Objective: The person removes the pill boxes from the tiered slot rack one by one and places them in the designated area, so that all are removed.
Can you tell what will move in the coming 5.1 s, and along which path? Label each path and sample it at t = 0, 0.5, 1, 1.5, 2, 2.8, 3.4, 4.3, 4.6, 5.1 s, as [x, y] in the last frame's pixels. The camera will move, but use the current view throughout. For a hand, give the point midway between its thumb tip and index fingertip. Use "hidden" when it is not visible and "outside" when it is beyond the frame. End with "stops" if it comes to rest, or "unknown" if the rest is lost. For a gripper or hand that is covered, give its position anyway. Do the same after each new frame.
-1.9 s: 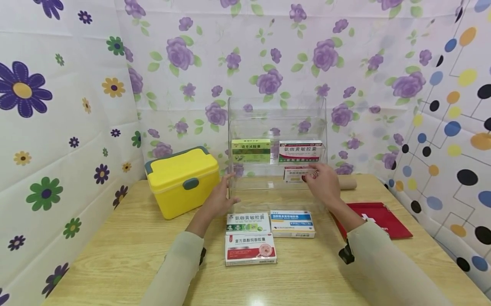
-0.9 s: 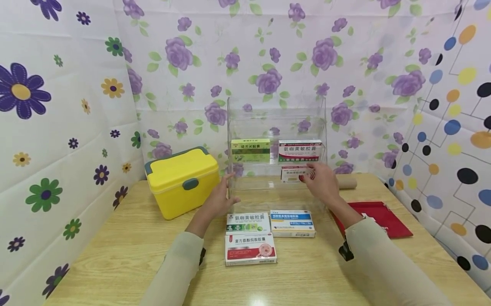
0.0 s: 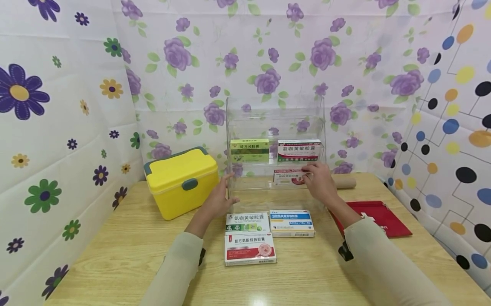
white pill box with red swirl: [291, 177] [291, 174] [290, 168] [290, 171] [290, 185] [292, 209] [302, 228] [305, 243] [301, 244] [296, 244]
right hand: [298, 172] [299, 170] [300, 165] [303, 168] [303, 181] [306, 200] [313, 217] [313, 230] [310, 232] [307, 235]

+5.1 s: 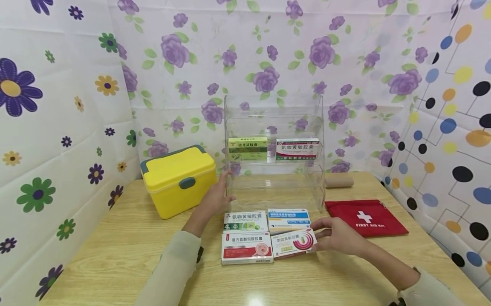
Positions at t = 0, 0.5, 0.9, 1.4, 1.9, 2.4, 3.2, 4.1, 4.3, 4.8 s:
right hand: [305, 234] [306, 238] [306, 241] [306, 236] [305, 210] [308, 188] [304, 151] [299, 142] stops

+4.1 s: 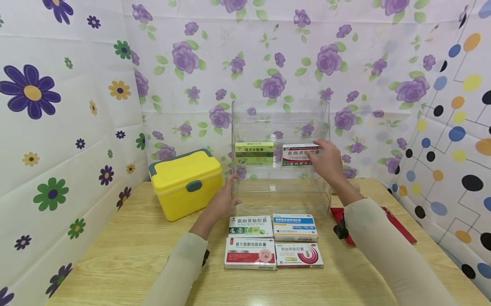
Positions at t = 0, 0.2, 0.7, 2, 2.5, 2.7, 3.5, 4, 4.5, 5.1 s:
white pill box with magenta and green stripes: [303, 155] [303, 154] [301, 155] [297, 151] [298, 139] [302, 140] [319, 162] [331, 185] [342, 210] [342, 223]
right hand: [305, 147] [304, 147] [305, 148] [309, 148] [314, 139] [318, 139] [338, 161] [349, 180] [356, 198] [352, 207]

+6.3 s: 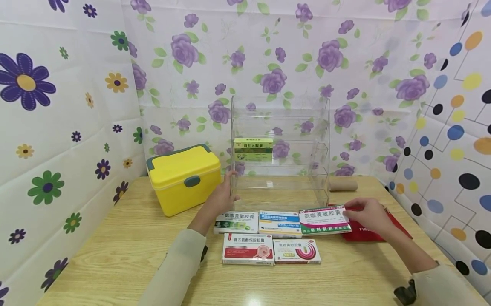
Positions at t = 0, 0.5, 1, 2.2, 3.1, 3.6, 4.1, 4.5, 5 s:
white pill box with magenta and green stripes: [325, 221] [317, 220] [313, 221] stops
white and blue pill box: [279, 224] [273, 224] [268, 223] stops
white and green pill box: [236, 222] [230, 222] [226, 222] stops
right hand: [337, 208] [330, 209] [325, 212] [318, 210] [290, 187] [281, 166] [275, 152] [268, 146] [265, 146]

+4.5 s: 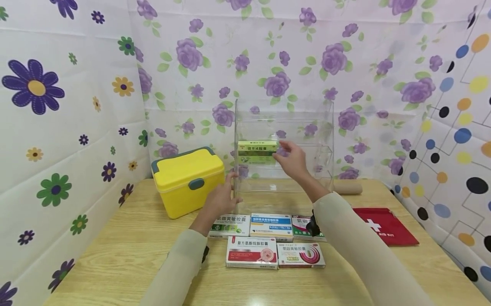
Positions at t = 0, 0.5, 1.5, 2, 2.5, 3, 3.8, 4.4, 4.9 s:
yellow-green pill box: [257, 152] [257, 153] [274, 144] [297, 154] [321, 174] [330, 203] [352, 243] [346, 256] [342, 262]
right hand: [272, 149] [269, 148] [287, 140] [313, 151] [338, 171] [346, 194] [364, 229] [357, 240] [353, 244]

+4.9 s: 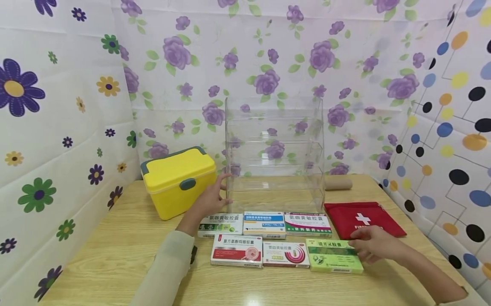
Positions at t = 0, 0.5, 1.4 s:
white pill box with red swirl: [286, 254] [277, 255] [269, 252]
yellow-green pill box: [334, 256] [325, 256] [316, 251]
white pill box with red band: [237, 251] [228, 251] [221, 251]
right hand: [344, 238] [334, 244] [324, 239]

